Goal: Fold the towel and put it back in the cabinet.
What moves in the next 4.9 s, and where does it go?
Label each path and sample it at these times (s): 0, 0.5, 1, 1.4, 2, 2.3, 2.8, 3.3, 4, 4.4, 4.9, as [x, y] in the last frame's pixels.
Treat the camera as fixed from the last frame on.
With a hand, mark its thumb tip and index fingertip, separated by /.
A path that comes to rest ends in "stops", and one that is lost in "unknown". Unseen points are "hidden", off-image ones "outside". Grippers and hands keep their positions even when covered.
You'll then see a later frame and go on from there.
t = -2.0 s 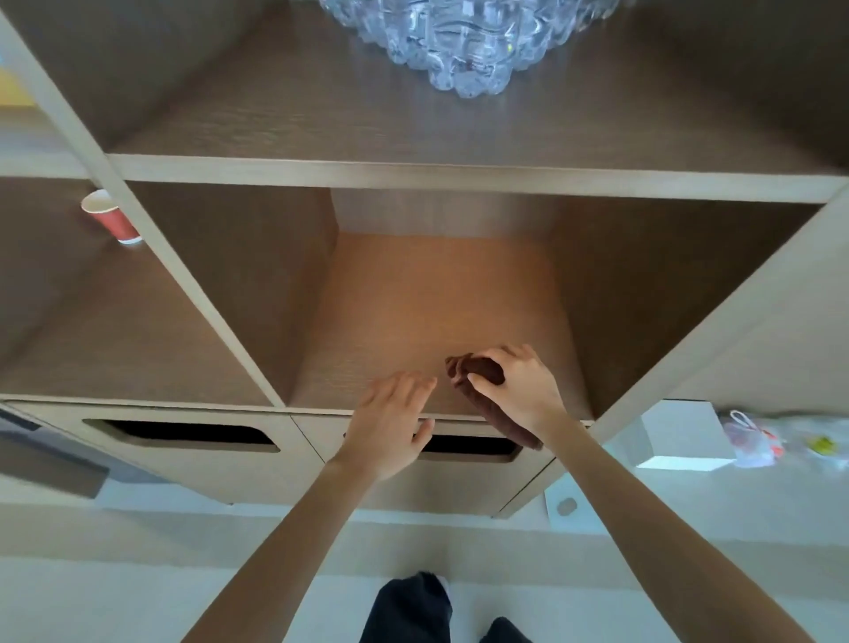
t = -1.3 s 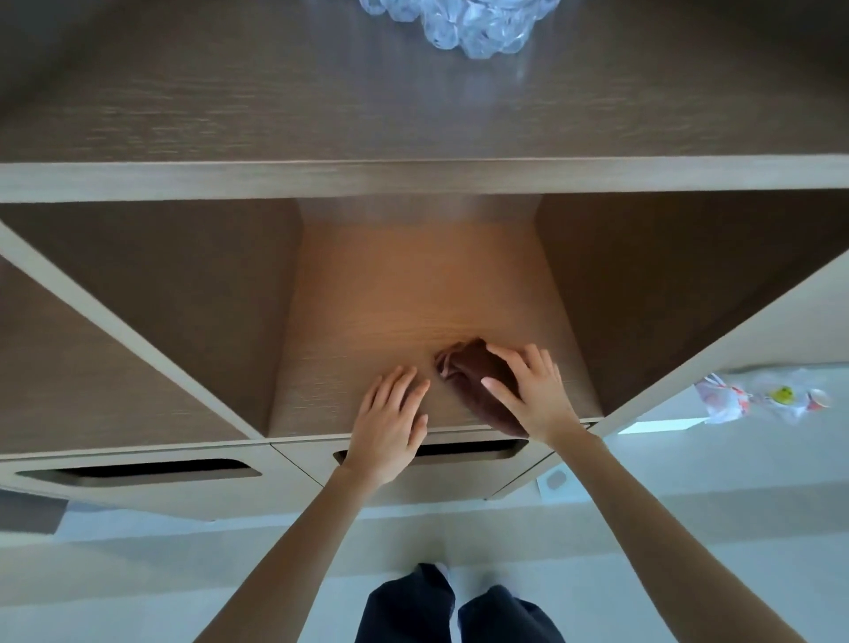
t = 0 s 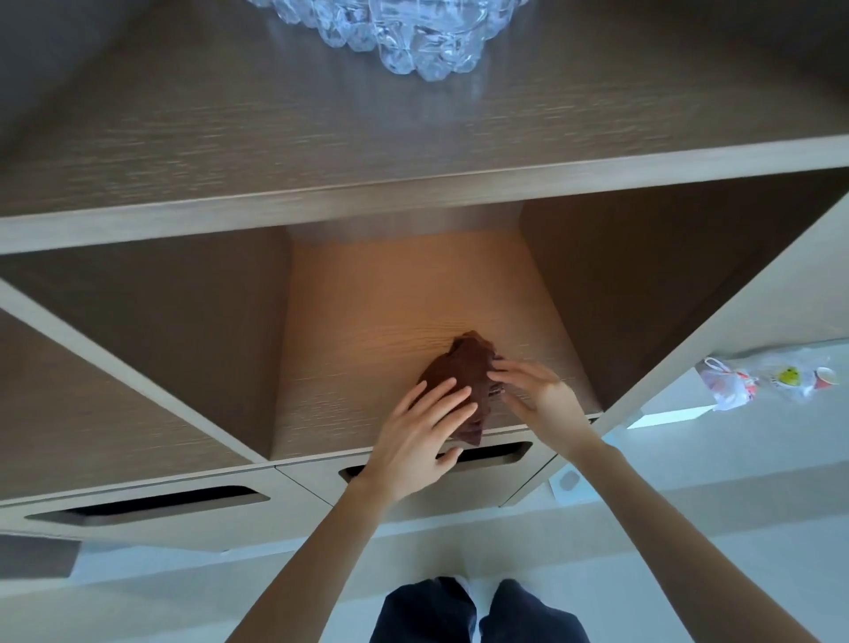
dark brown towel: [462, 381] [432, 389] [426, 380] [452, 394] [450, 340] [448, 341] [420, 355] [422, 378] [424, 397] [425, 396] [416, 394]
left hand: [459, 449]/[471, 407] [417, 448]/[419, 425] [413, 361]/[414, 354] [436, 390]/[428, 357] [454, 366]/[449, 343] [464, 389]/[467, 356] [401, 397]/[406, 377] [345, 433]/[368, 424] [368, 383]/[376, 366] [365, 372]/[362, 364] [347, 359]/[347, 345]
right hand: [508, 396]/[490, 374] [470, 389]/[453, 376] [432, 401]/[438, 362] [459, 365]/[450, 350] [506, 331]/[483, 326] [493, 332]/[460, 324] [479, 378]/[469, 359] [510, 376]/[499, 376] [478, 397]/[467, 391] [462, 356]/[447, 349] [457, 380]/[445, 357]

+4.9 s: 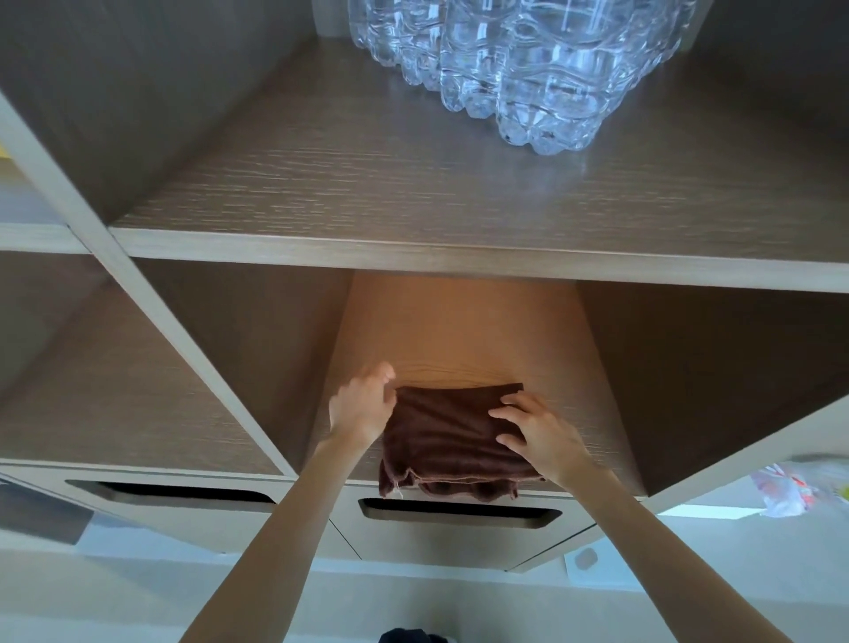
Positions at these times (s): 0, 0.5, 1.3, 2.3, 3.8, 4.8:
dark brown towel: [452, 437] [472, 440] [444, 427] [441, 417] [432, 416] [516, 408]
left hand: [391, 389]/[393, 376] [433, 439]/[457, 417] [422, 499]/[453, 481] [378, 422]/[390, 404] [411, 448]/[401, 397] [494, 477]/[488, 423]
right hand: [496, 431]/[486, 405] [541, 440]/[520, 433] [509, 512]/[496, 487] [477, 401]/[469, 377] [467, 448]/[463, 408] [538, 480]/[541, 439]

